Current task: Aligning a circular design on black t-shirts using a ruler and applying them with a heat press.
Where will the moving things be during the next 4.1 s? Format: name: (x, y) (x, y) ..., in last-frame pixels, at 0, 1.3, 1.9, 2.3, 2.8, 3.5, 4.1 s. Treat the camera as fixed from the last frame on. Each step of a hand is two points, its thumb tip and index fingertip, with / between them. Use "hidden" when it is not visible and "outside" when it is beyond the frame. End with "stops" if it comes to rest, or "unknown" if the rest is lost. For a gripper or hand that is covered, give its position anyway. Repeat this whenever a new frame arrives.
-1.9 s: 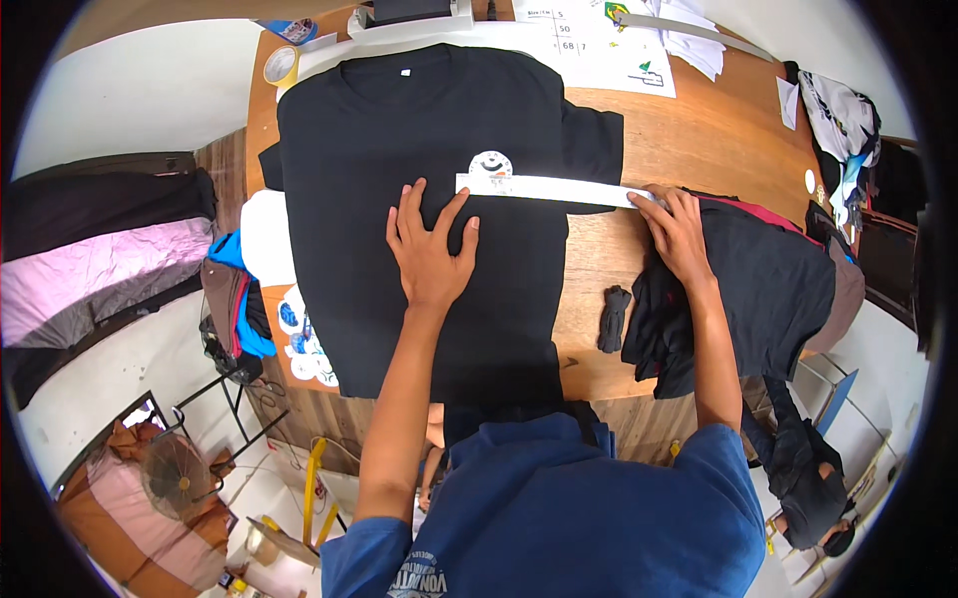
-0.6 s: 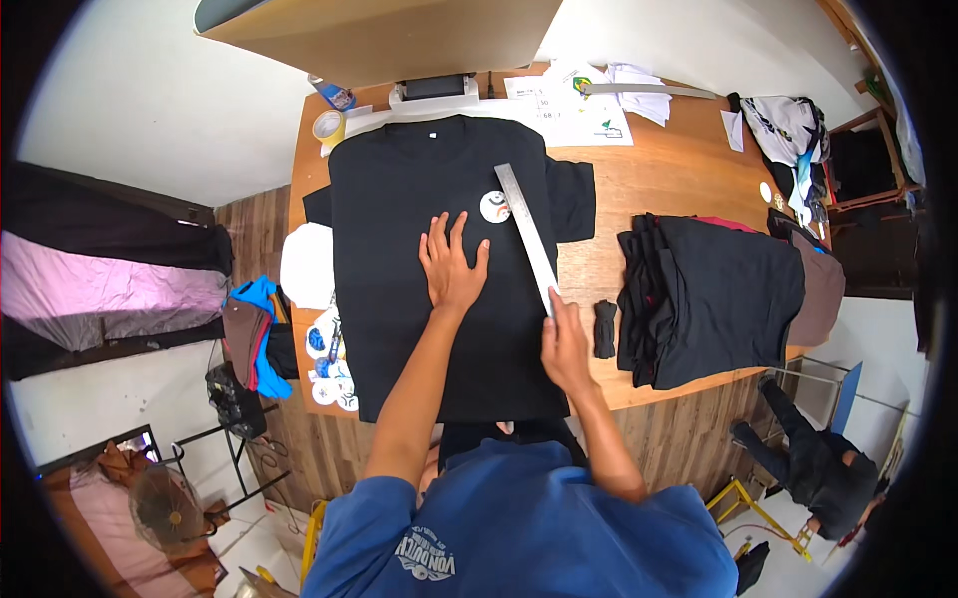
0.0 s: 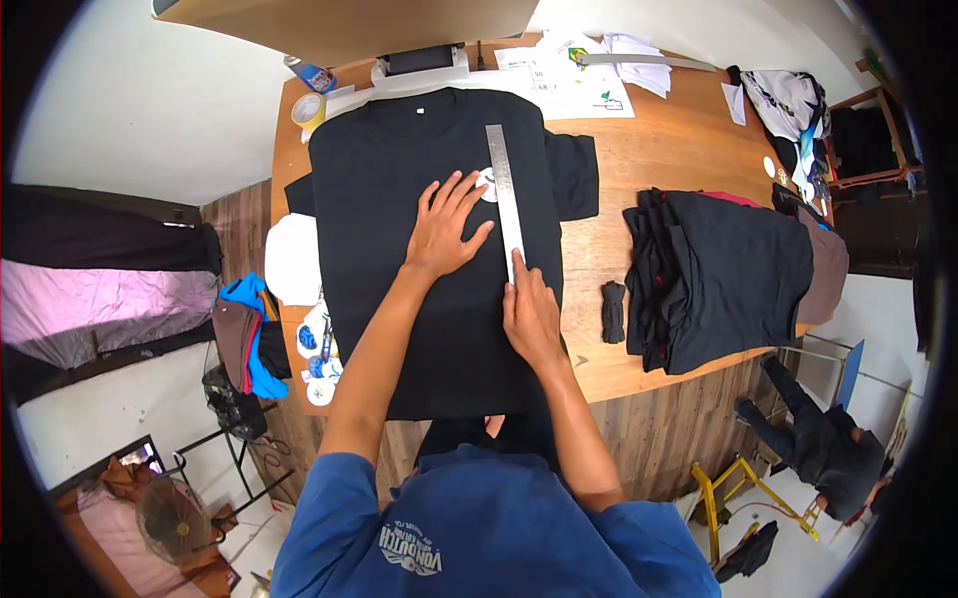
steel ruler: (506, 202) (498, 202) (498, 203) (498, 204) (499, 202) (498, 204) (493, 240)
left hand: (483, 223)/(477, 183) (482, 222)/(475, 191) (473, 222)/(475, 188) (472, 222)/(477, 186) (472, 222)/(476, 187) (472, 223)/(478, 188) (445, 219)/(437, 189)
right hand: (511, 284)/(518, 251) (497, 282)/(508, 251) (497, 284)/(505, 252) (497, 284)/(505, 252) (497, 284)/(505, 252) (495, 285)/(503, 253) (538, 309)/(535, 276)

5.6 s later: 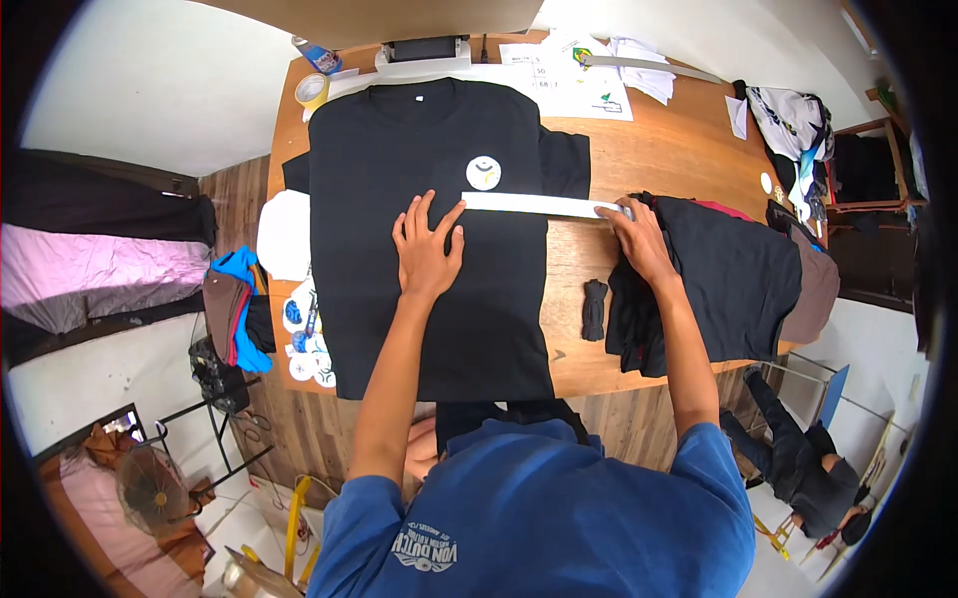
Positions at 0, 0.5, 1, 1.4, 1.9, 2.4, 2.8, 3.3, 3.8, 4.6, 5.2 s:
steel ruler: (548, 205) (544, 204) (511, 260) (578, 254) (582, 252) (596, 250) stops
left hand: (452, 226)/(457, 199) (452, 226)/(456, 202) (450, 227)/(450, 199) (454, 301)/(441, 266) (446, 396)/(446, 366) (397, 387)/(399, 359) (369, 337)/(366, 317) (355, 258)/(354, 235) (358, 219)/(354, 198) (347, 140)/(333, 113) (372, 207)/(351, 172)
right hand: (616, 222)/(598, 205) (613, 221)/(598, 206) (567, 324)/(560, 298) (556, 315)/(574, 290) (549, 317)/(569, 293) (518, 345)/(535, 316) (499, 306)/(513, 276) (531, 251)/(550, 228) (545, 211)/(558, 197) (541, 119)/(544, 108) (541, 211)/(555, 199)

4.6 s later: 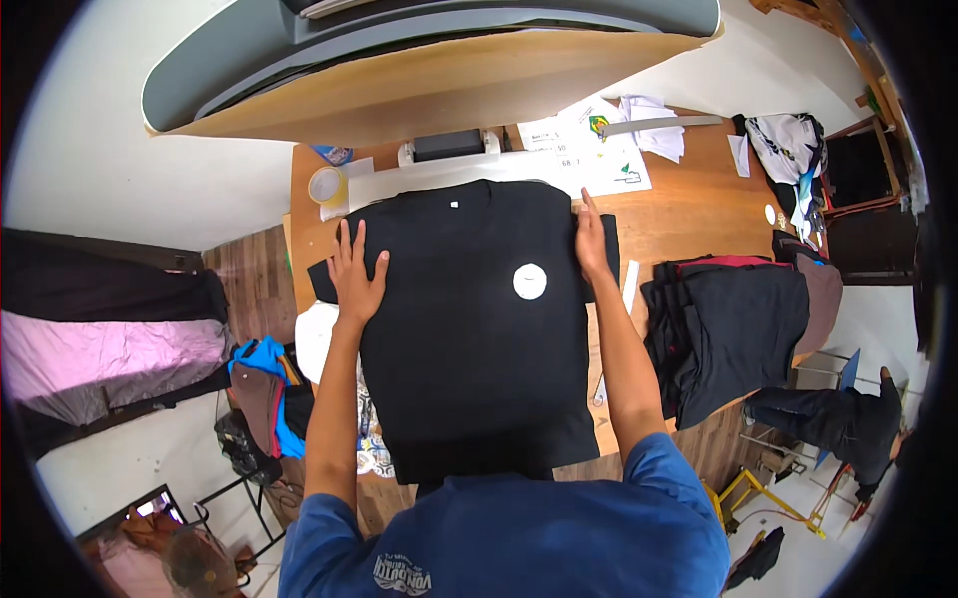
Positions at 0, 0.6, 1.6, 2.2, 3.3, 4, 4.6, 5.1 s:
left hand: (380, 250)/(360, 219) (418, 319)/(390, 284) (418, 459)/(402, 438) (392, 484)/(395, 472) (417, 470)/(414, 449) (394, 452)/(395, 431) (423, 416)/(416, 389) (404, 346)/(396, 320)
right hand: (572, 210)/(571, 192) (580, 302)/(589, 283) (527, 393)/(538, 361) (530, 395)/(538, 360) unknown

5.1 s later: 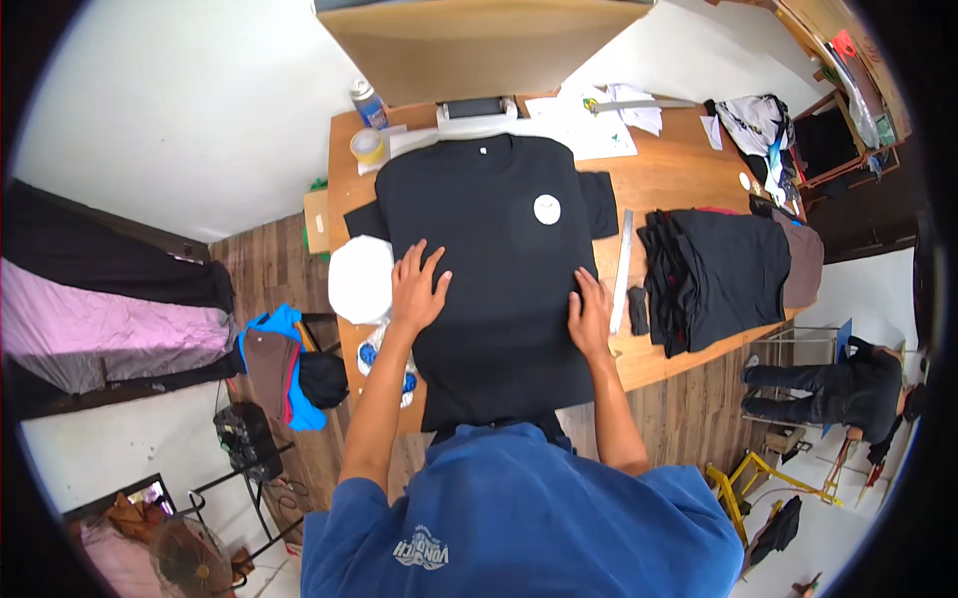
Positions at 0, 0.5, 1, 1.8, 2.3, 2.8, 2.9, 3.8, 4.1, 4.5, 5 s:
heat press lid: (476, 45) (476, 45) (476, 45) (503, 123) (507, 191) (497, 213) stops
left hand: (440, 268)/(433, 244) (439, 175)/(430, 149) (458, 248)/(452, 227) (429, 329)/(429, 315) (467, 272)/(452, 231) (485, 305)/(469, 259) (485, 305)/(470, 260) (486, 304)/(468, 262) (485, 303)/(467, 262) (483, 302)/(458, 260) (482, 349)/(463, 312)
right hand: (574, 292)/(578, 271) (540, 164)/(536, 151) (655, 3)/outside (529, 122)/(554, 92) (525, 298)/(536, 264) (516, 324)/(519, 297) (516, 324)/(519, 298) (506, 286)/(508, 256) (506, 285)/(509, 250) stops

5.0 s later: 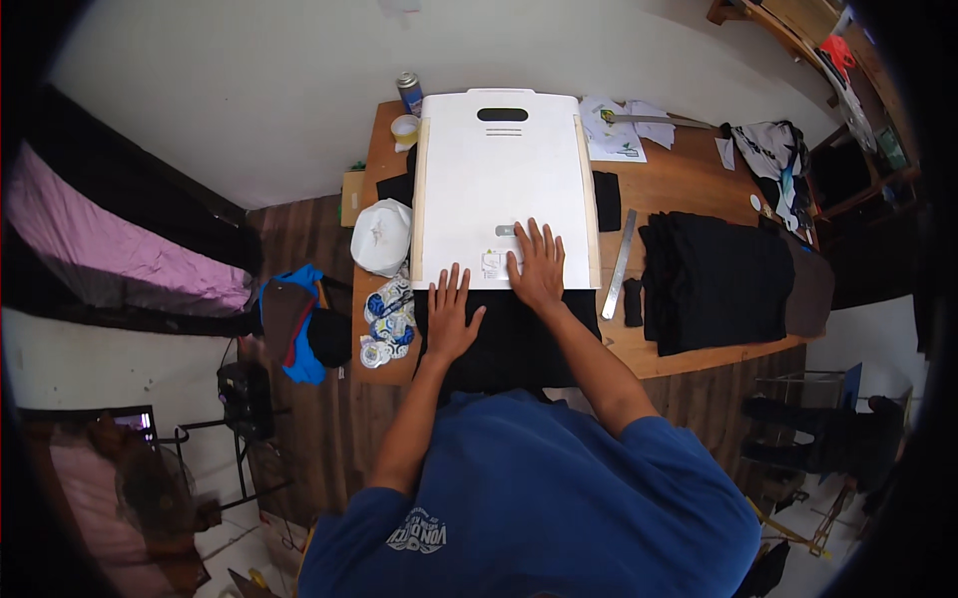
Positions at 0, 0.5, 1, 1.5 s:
white plastic container: (382, 238) (383, 235) (374, 241) (464, 215)
left hand: (478, 308)/(465, 270) (386, 273)/(371, 251) (371, 278)/(363, 270) (460, 273)/(448, 260)
right hand: (508, 251)/(517, 220) (517, 255)/(527, 226) (517, 256)/(528, 228) (526, 248)/(543, 225)

